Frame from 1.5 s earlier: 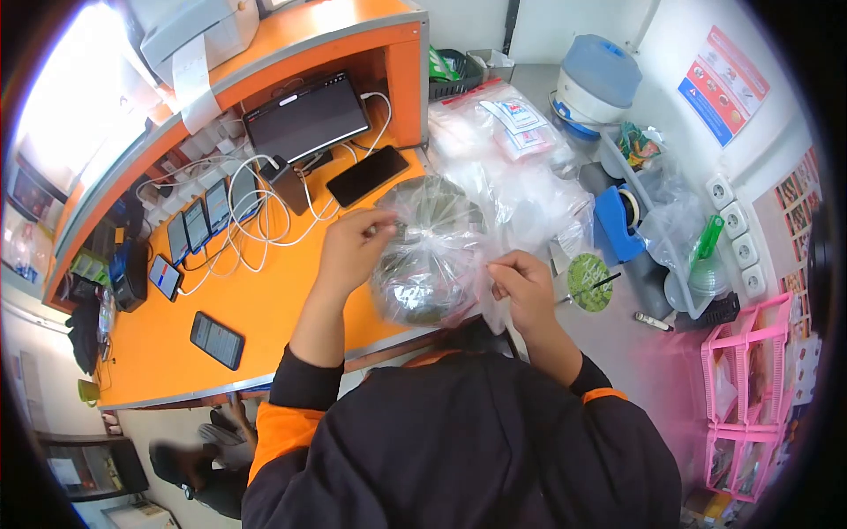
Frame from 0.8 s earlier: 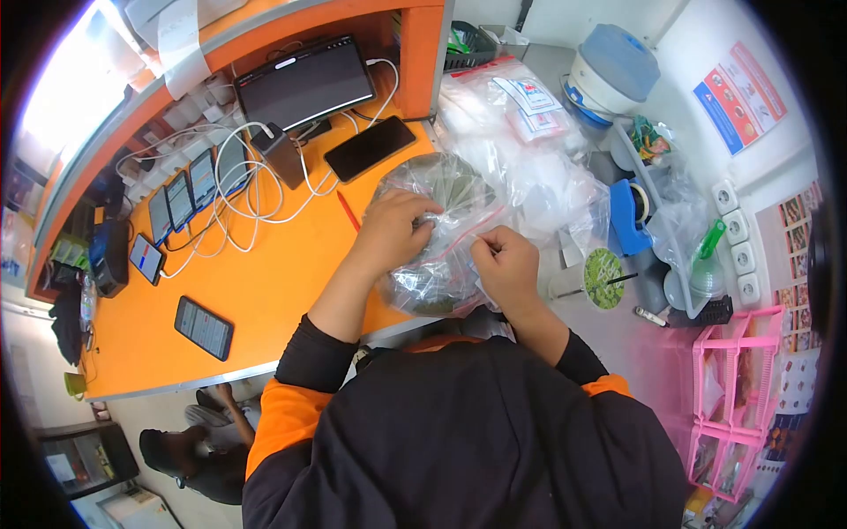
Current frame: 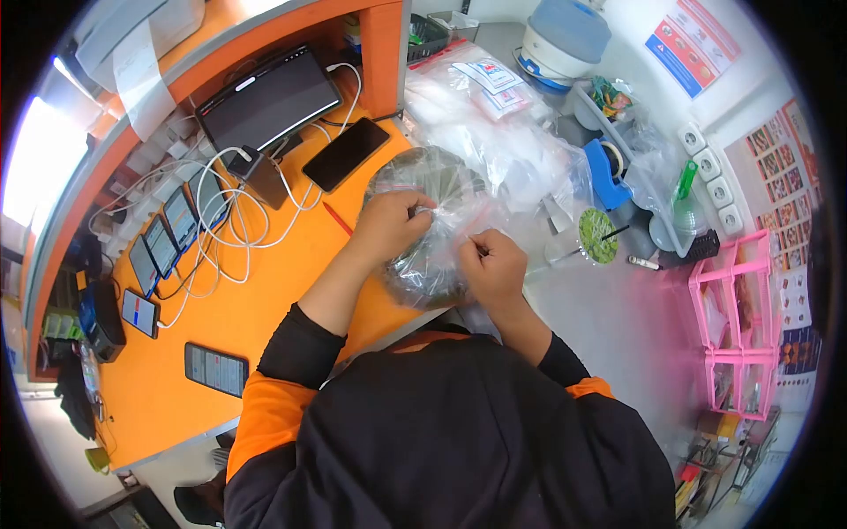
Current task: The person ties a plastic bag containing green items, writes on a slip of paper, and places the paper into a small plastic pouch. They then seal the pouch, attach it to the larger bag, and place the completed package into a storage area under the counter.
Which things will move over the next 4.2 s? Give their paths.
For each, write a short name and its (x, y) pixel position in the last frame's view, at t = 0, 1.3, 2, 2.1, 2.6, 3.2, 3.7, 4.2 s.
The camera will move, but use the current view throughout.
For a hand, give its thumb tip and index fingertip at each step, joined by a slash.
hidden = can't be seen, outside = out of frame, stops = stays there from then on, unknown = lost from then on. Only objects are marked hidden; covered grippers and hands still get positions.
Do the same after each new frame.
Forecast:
small zip pouch with paper slip: (476, 233) (480, 233) (471, 220) (472, 219) (472, 220) (470, 248) (467, 249) (457, 252)
left hand: (427, 217)/(428, 209) (420, 212)/(441, 192) (415, 216)/(422, 200) (414, 216)/(423, 201) (407, 213)/(412, 191) (434, 225)/(434, 215) (424, 220)/(430, 212) (422, 216)/(421, 210)
right hand: (470, 242)/(473, 245) (448, 227)/(448, 226) (442, 223)/(445, 223) (442, 222)/(444, 222) (441, 219)/(442, 218) (446, 223)/(444, 213) (452, 217)/(444, 206) (434, 218)/(433, 210)

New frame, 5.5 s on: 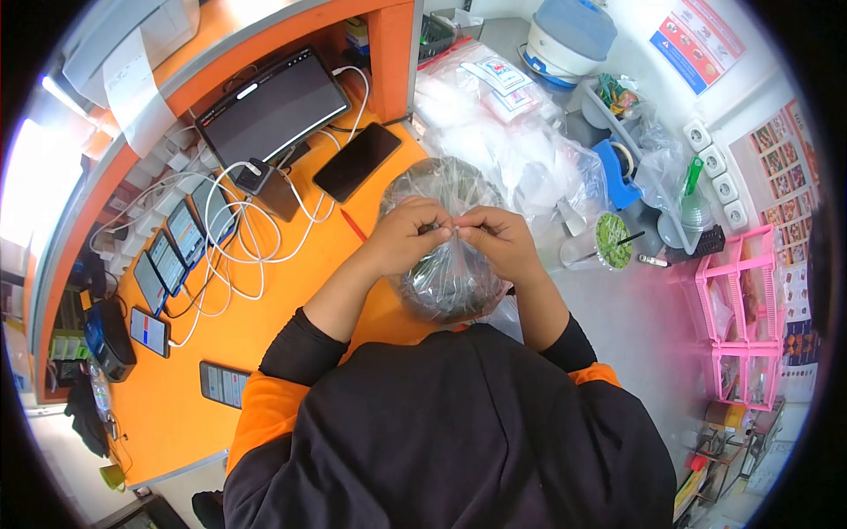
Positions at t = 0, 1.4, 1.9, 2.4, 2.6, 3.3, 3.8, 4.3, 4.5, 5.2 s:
clear plastic bag of green items: (446, 241) (445, 240) (443, 240) (443, 240) (439, 239) (446, 240) (425, 260) (416, 266) (447, 322) (455, 471)
small zip pouch with paper slip: (490, 271) (486, 270) (481, 270) (482, 269) (481, 266) (500, 254) (463, 286) (464, 306) (488, 403) (478, 489)
left hand: (449, 235)/(444, 233) (442, 239)/(444, 237) (445, 236)/(442, 235) (451, 226)/(450, 215) (453, 232)/(451, 220) (443, 231)/(435, 213) (392, 285)/(358, 254) (385, 323)/(347, 271) (379, 385)/(332, 364) (428, 485)/(421, 468)
right hand: (462, 233)/(455, 225) (457, 237)/(450, 230) (464, 229)/(455, 223) (465, 221)/(462, 215) (466, 214)/(464, 209) (493, 208)/(494, 196) (495, 225)/(492, 219) (468, 241)/(464, 214) (531, 338)/(526, 261) (502, 477)/(491, 455)

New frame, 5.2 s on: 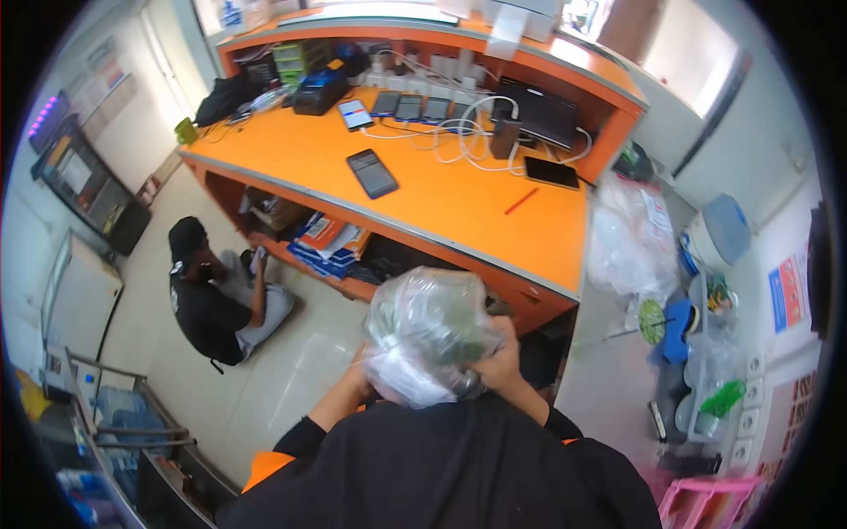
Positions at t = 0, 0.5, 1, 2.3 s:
clear plastic bag of green items: (427, 333) (379, 344) (392, 349) hidden
small zip pouch with paper slip: (413, 374) (400, 366) (383, 373) hidden
left hand: (386, 337)/(394, 330) (350, 356)/(346, 347) (362, 389)/(361, 385) (360, 390)/(359, 392)
right hand: (460, 356)/(480, 320) (412, 348)/(406, 346) (397, 345)/(409, 330) (429, 304)/(438, 306)

